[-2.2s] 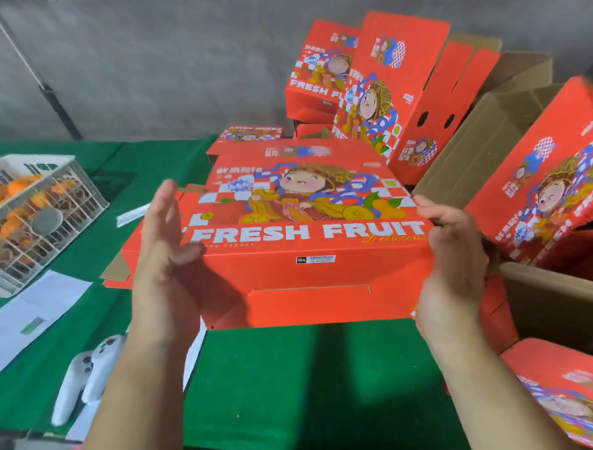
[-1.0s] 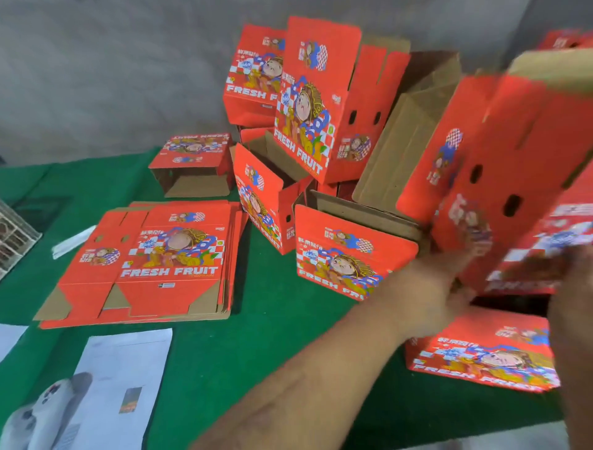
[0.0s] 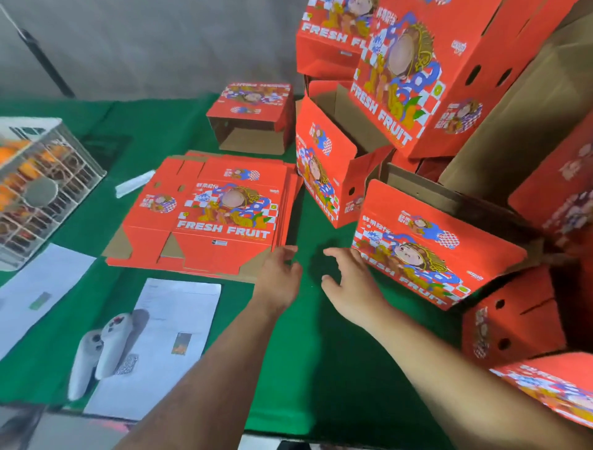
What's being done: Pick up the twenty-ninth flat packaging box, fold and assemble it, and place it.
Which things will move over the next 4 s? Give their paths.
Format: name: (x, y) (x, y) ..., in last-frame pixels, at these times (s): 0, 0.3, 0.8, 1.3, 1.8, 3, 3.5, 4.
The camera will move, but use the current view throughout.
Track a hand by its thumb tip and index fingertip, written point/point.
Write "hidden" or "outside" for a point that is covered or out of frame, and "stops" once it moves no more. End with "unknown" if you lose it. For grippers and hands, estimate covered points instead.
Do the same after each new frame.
red fresh fruit cardboard box: (204, 216) (204, 216) (198, 210) (236, 222) (275, 228) (282, 220) (326, 266) (404, 339)
left hand: (291, 263)/(293, 251) (273, 258)/(272, 252) (234, 271)/(255, 240) (279, 278)/(294, 250) (275, 262)/(281, 250) (249, 154)/(230, 134) (313, 128)/(312, 129) (349, 289)/(345, 262)
right hand: (326, 279)/(325, 253) (275, 278)/(278, 254) (267, 255)/(278, 251) (309, 259)/(307, 253) (368, 255)/(356, 223) (439, 181)/(403, 182) (479, 243)/(462, 249) (505, 235)/(492, 240)

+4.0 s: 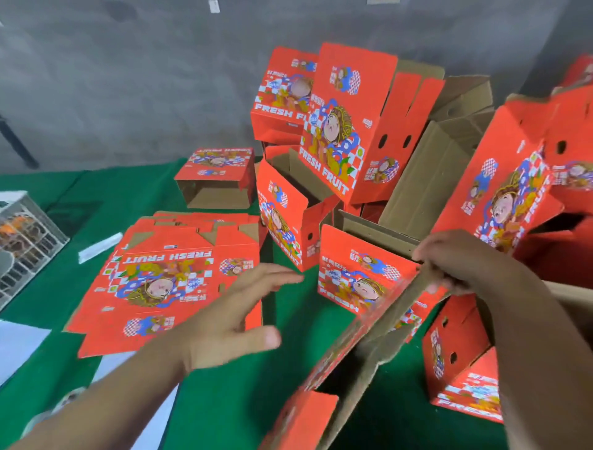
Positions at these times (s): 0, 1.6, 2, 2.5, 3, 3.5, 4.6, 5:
red fresh fruit cardboard box: (352, 362) (323, 327) (318, 315) (316, 314) (311, 318) (311, 318) (307, 322) (307, 324)
left hand: (295, 318)/(295, 297) (227, 303)/(220, 294) (196, 271)/(189, 267) (193, 266)/(187, 262) (189, 271)/(183, 267) (264, 322)/(282, 314) (289, 298)/(256, 254) (235, 266)/(245, 279)
right hand: (424, 260)/(416, 265) (435, 251)/(423, 241) (420, 311)/(382, 289) unknown

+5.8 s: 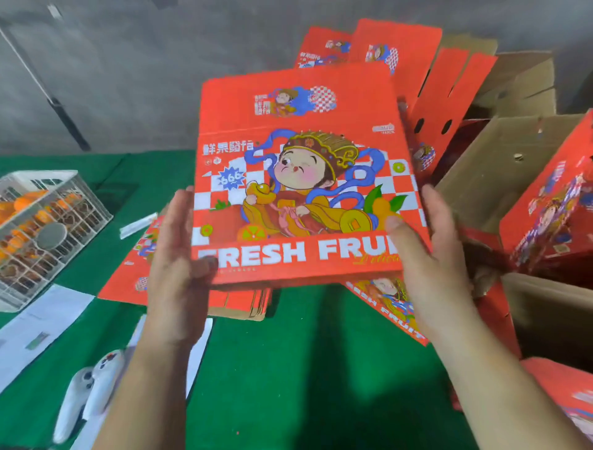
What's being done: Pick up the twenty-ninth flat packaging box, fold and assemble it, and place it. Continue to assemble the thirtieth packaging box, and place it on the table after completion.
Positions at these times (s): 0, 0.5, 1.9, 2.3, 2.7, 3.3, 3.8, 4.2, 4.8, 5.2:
red fresh fruit cardboard box: (306, 181) (466, 105) (553, 79) (506, 107) (445, 184) stops
red fresh fruit cardboard box: (134, 269) (134, 269) (134, 269) (134, 269) (134, 269) (134, 269) (134, 269) (164, 231) (186, 245) (167, 244)
left hand: (209, 269)/(196, 197) (375, 205)/(347, 156) (407, 207)/(412, 190) (396, 211)/(396, 186) (387, 201)/(379, 173) (355, 242)/(363, 224) (259, 261)/(264, 249) (221, 271)/(221, 275) (186, 300)/(173, 292) (172, 294)/(179, 301)
right hand: (391, 224)/(401, 195) (521, 178)/(578, 144) (506, 159)/(591, 104) (427, 196)/(492, 176) (416, 215)/(490, 200) (368, 252)/(385, 231) (277, 273)/(279, 256) (245, 284)/(265, 286) (287, 300)/(289, 289) (317, 300)/(313, 276)

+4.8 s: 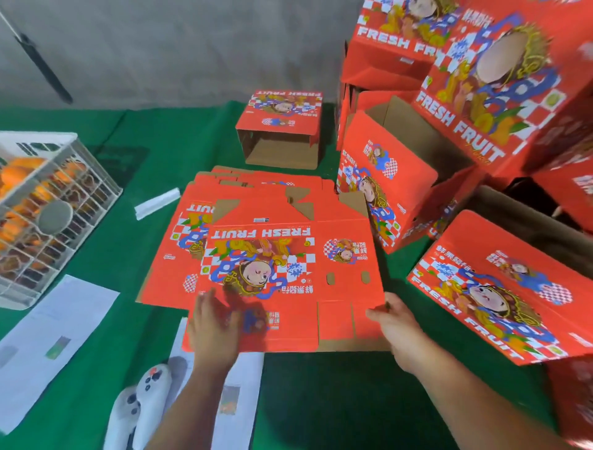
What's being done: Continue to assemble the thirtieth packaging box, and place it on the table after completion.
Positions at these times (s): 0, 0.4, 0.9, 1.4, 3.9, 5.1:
red fresh fruit cardboard box: (287, 271) (315, 267) (364, 327) (447, 376) outside (549, 441)
left hand: (245, 311)/(224, 298) (235, 311)/(234, 311) (252, 337)/(273, 323) (346, 416)/(326, 379) outside (370, 361)/(357, 322)
right hand: (366, 312)/(366, 298) (421, 322)/(414, 292) (484, 376)/(474, 349) outside/(517, 350) outside/(522, 402) outside

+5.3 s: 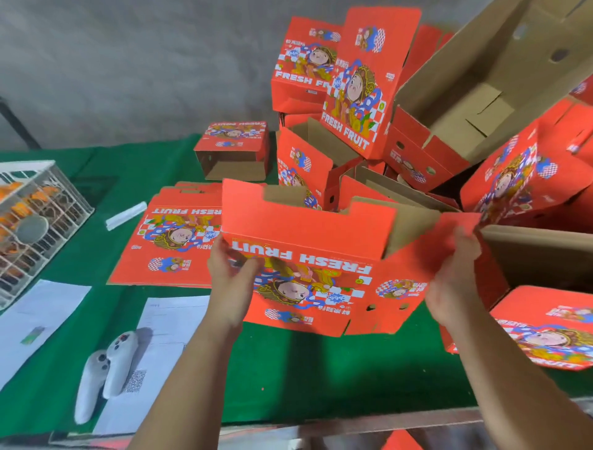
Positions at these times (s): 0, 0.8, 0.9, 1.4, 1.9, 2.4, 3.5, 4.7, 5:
red fresh fruit cardboard box: (338, 262) (328, 274) (331, 278) (327, 269) (328, 268) (331, 274) (334, 279) (343, 309) (330, 284)
left hand: (261, 261)/(242, 238) (277, 290)/(260, 264) (275, 288)/(268, 262) (280, 265)/(278, 258) (264, 257)/(238, 218) (270, 252)/(276, 221) (315, 240)/(295, 225) (261, 246)/(309, 275) (272, 271)/(262, 239)
right hand: (452, 229)/(440, 228) (419, 221)/(417, 228) (422, 229)/(416, 234) (396, 221)/(388, 212) (393, 252)/(426, 213) (402, 265)/(395, 223) (382, 234)/(375, 244) (406, 246)/(421, 232) (401, 248)/(420, 234)

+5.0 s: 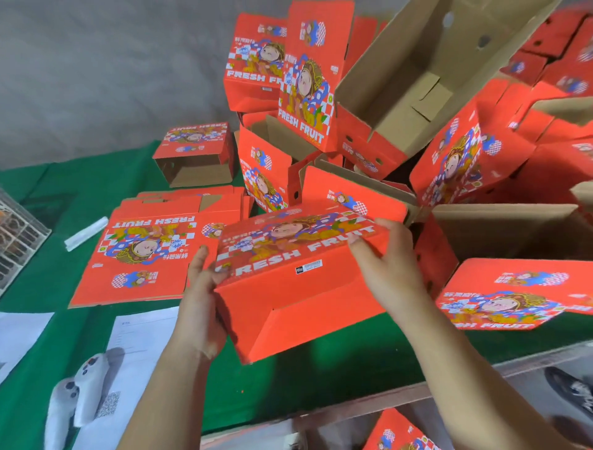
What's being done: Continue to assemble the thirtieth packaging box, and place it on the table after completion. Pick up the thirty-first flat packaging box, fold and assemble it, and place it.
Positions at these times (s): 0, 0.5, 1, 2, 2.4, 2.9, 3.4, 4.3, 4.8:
red fresh fruit cardboard box: (301, 278) (291, 209) (350, 165) (570, 153) (520, 244) (520, 244) hidden hidden hidden
red fresh fruit cardboard box: (153, 249) (153, 249) (153, 249) (153, 249) (153, 249) (153, 249) (153, 249) (188, 252) (193, 249)
left hand: (230, 274)/(218, 243) (250, 278)/(234, 256) (299, 256)/(279, 222) (400, 241)/(408, 220) (342, 253)/(348, 246) (263, 245)/(268, 237) (222, 246)/(226, 240) (174, 299)/(144, 270) (156, 307)/(144, 276)
right hand: (353, 236)/(372, 221) (383, 251)/(393, 219) (406, 239)/(443, 206) (459, 217)/(532, 215) (347, 266)/(353, 242) (268, 257)/(268, 232) (247, 261)/(249, 242) (266, 253)/(264, 242) (270, 234)/(272, 230)

